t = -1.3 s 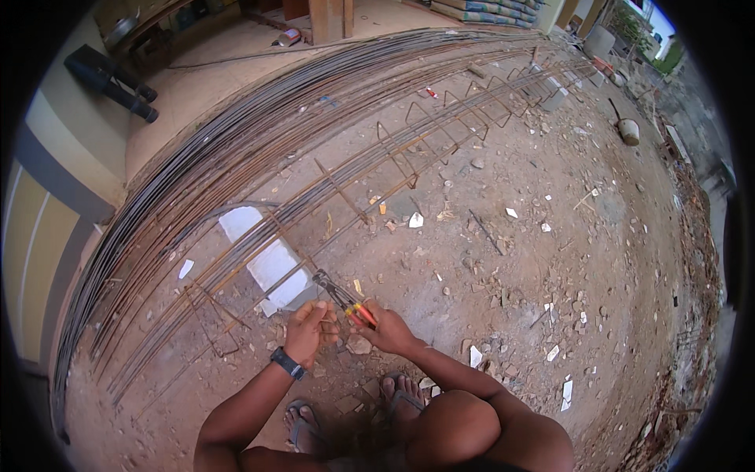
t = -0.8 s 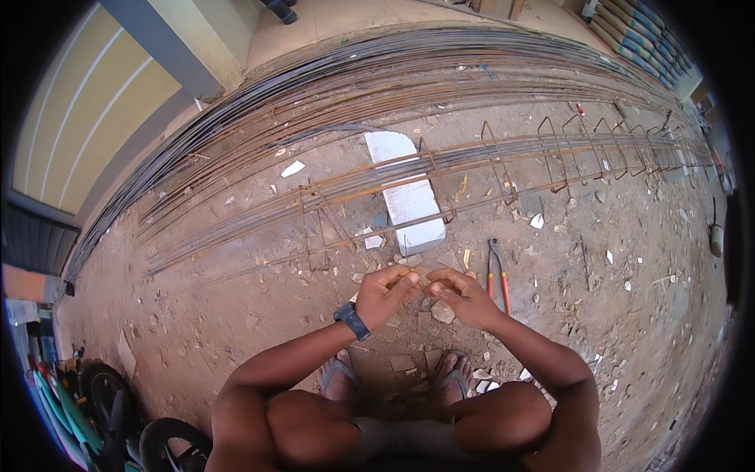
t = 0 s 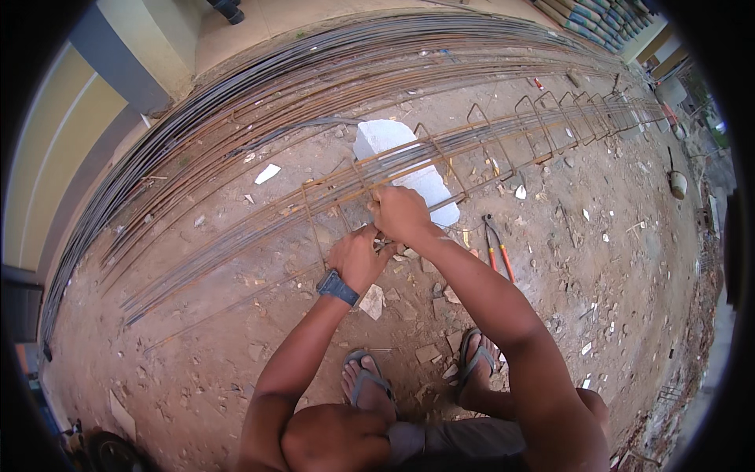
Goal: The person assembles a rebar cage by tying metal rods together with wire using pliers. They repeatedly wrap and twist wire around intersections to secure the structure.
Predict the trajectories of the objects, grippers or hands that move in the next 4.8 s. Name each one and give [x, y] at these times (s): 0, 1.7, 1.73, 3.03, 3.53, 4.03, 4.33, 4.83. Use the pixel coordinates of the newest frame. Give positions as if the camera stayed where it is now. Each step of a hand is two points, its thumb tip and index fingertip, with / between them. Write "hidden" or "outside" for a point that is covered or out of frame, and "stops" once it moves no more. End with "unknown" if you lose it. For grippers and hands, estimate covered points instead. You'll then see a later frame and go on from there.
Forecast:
thin tie wire: [376, 215] [339, 228] [339, 229] [345, 229] [351, 223] [354, 225] [364, 213] [432, 245]
rectangular rebar stirrup: [346, 215] [346, 199] [346, 199] [337, 219] [344, 212] [346, 203] [357, 193] [361, 209]
rectangular rebar stirrup: [316, 229] [321, 219] [321, 220] [315, 237] [317, 226] [278, 249] stops
left hand: [394, 248]/[379, 237] [333, 248]/[328, 222] [333, 248]/[327, 221] [352, 272]/[346, 269] [345, 270]/[344, 260] [377, 304]/[372, 291] [367, 261]/[351, 240] [367, 258]/[352, 231]
right hand: [372, 209]/[380, 208] [336, 217]/[344, 224] [337, 215]/[343, 223] [341, 215]/[341, 227] [350, 212]/[347, 224] [353, 223]/[364, 220] [366, 211]/[373, 209] [437, 231]/[426, 245]

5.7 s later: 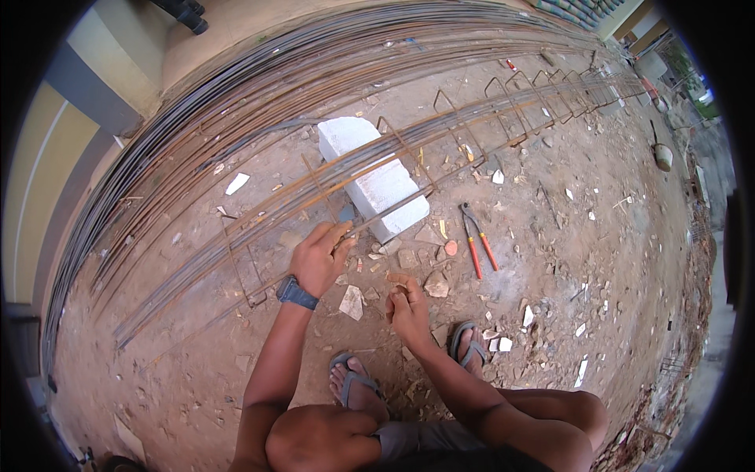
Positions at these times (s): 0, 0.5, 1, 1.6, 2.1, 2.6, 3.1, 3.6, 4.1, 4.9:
thin tie wire: [390, 284] [376, 292] [363, 265] [361, 244] [349, 219] [351, 221] [354, 225] [368, 259] [377, 239] [377, 237]
rectangular rebar stirrup: [327, 195] [327, 194] [329, 193] [331, 192] [330, 188] [329, 189] [331, 189] [347, 189] [347, 188] [344, 177]
left hand: [352, 242]/[348, 226] [366, 238]/[361, 222] [359, 237]/[356, 218] [361, 235]/[342, 225] [356, 234]/[352, 229] [357, 239]/[350, 233] [353, 233]/[346, 234] [362, 238]/[354, 239] [363, 234]/[354, 229] [372, 228]/[369, 235]
right hand: [394, 290]/[389, 281] [382, 293]/[375, 290] [370, 266]/[362, 264] [362, 249]/[358, 247] [348, 209]/[351, 204] [351, 208]/[352, 203] [356, 215]/[359, 214] [382, 241]/[377, 240] [379, 221]/[375, 228] [371, 218]/[368, 213]

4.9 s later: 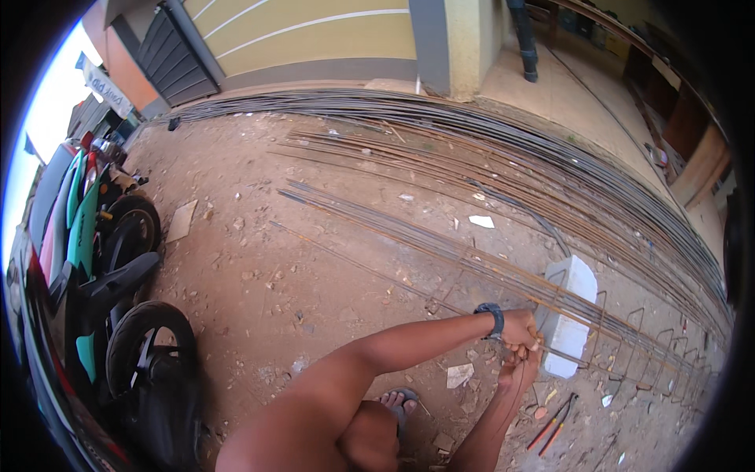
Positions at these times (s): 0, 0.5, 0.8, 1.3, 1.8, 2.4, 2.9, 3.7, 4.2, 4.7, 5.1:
pliers with red and yellow handles: [554, 424] [554, 424] [554, 424] [554, 424] [554, 424] [554, 424] [559, 424] [492, 405] [504, 391] [499, 400] [496, 394]
rectangular rebar stirrup: [553, 301] [542, 301] [542, 300] [542, 302] [543, 303] [544, 302] [538, 301] stops
left hand: [534, 348]/[526, 350] [532, 345]/[526, 339] [529, 345]/[525, 341] [534, 344]/[525, 340] [530, 341]/[523, 341] [534, 340]/[532, 334] [533, 341]/[530, 334] stops
right hand: [535, 341]/[535, 336] [546, 346]/[552, 336] [535, 347]/[537, 339] [521, 358]/[529, 352] [513, 357]/[521, 355] [525, 351]/[520, 356] [560, 419]/[567, 428] [489, 416]/[486, 409] [497, 405]/[498, 397] [501, 415]/[487, 410] [499, 403]/[488, 406]

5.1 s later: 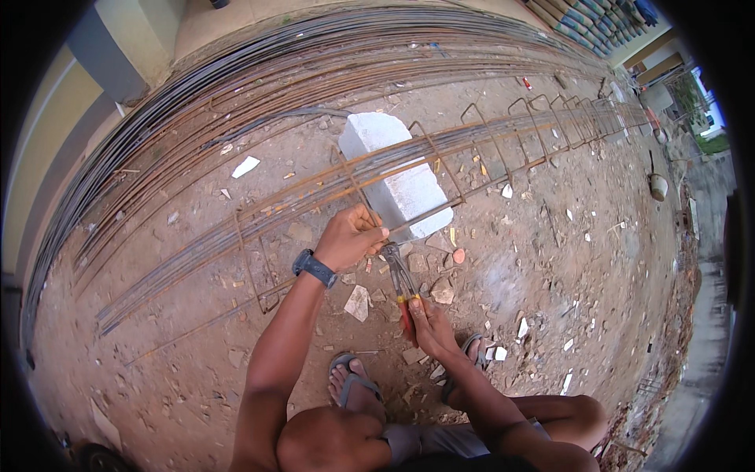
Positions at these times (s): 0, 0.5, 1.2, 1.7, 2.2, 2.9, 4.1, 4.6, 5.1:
pliers with red and yellow handles: [403, 289] [408, 283] [398, 285] [390, 290] [383, 302] [387, 311] [481, 299] stops
thin tie wire: [387, 244] [379, 246] [375, 244] [379, 240] [376, 263] [373, 278] [364, 306] [351, 313] [327, 332]
rectangular rebar stirrup: [256, 260] [256, 260] [256, 260] [256, 260] [256, 260] [256, 260] [256, 260] [277, 238] [277, 240]
left hand: [385, 230]/[377, 229] [379, 228]/[372, 230] [374, 230]/[367, 229] [374, 230]/[365, 223] [375, 269]/[396, 265] [366, 277]/[383, 277] [290, 319]/[271, 299] [292, 296]/[283, 268] [300, 296]/[289, 269]
right hand: [413, 300]/[408, 307] [414, 310]/[426, 298] [401, 320]/[418, 302] [401, 314]/[374, 336] [392, 314]/[380, 324] [387, 319]/[374, 338] [368, 308]/[361, 305] [357, 316]/[349, 313] [332, 334]/[327, 334]

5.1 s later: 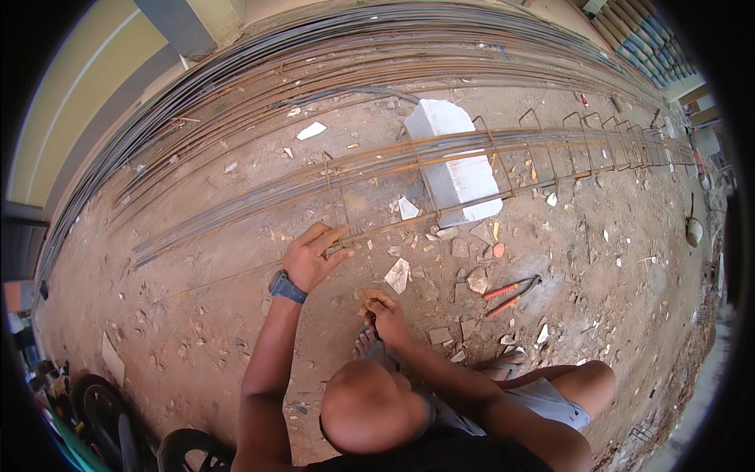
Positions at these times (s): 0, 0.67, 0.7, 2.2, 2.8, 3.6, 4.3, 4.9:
thin tie wire: [363, 297] [357, 283] [358, 283] [366, 278] [353, 254] [342, 254] [353, 236] [345, 224]
rectangular rebar stirrup: [337, 199] [333, 201] [334, 202] [343, 197] [362, 200] [348, 197] [369, 175] [368, 174]
left hand: [349, 255]/[343, 229] [339, 251]/[345, 226] [339, 253]/[345, 227] [352, 249]/[339, 209] [349, 246]/[336, 233] [341, 244]/[335, 239] [350, 245]/[346, 239] [351, 247]/[355, 241]
right hand: [368, 300]/[363, 299] [359, 278]/[352, 279] [358, 277]/[352, 278] [369, 269]/[362, 270] [353, 253]/[347, 257] [344, 259]/[342, 263] [357, 212]/[361, 211] [342, 206]/[348, 209]

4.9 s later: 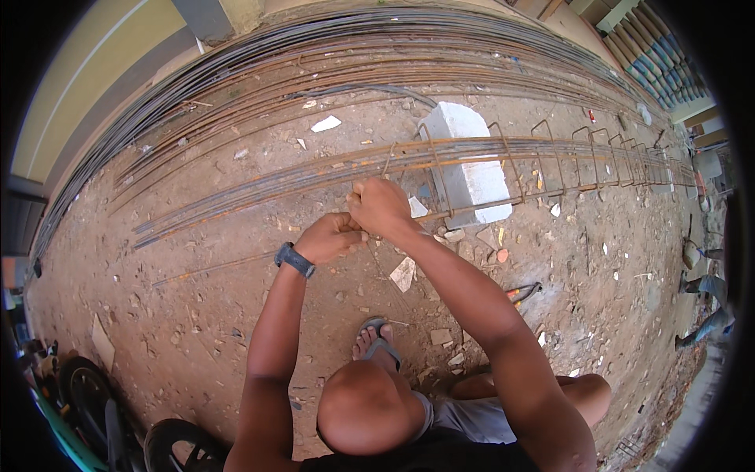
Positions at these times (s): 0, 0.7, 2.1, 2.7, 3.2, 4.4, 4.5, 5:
pliers with red and yellow handles: [521, 294] [521, 294] [521, 294] [521, 294] [521, 294] [516, 295] [525, 304] [392, 313]
thin tie wire: [357, 217] [359, 248] [366, 256] [355, 236] [349, 240] [356, 236] [372, 233] [368, 240]
rectangular rebar stirrup: [385, 169] [378, 190] [380, 189] [376, 191] [354, 188] [358, 192] [372, 189] [356, 191]
left hand: [362, 240]/[365, 235] [359, 240]/[355, 237] [363, 236]/[365, 235] [363, 221]/[351, 232] [353, 220]/[347, 217] [365, 227]/[359, 219] stops
right hand: [356, 198]/[362, 202] [376, 242]/[371, 243] [371, 238]/[377, 235] [359, 257]/[366, 246] [351, 251]/[357, 245] [506, 292]/[519, 309] [510, 298]/[509, 310] [399, 339]/[390, 332]

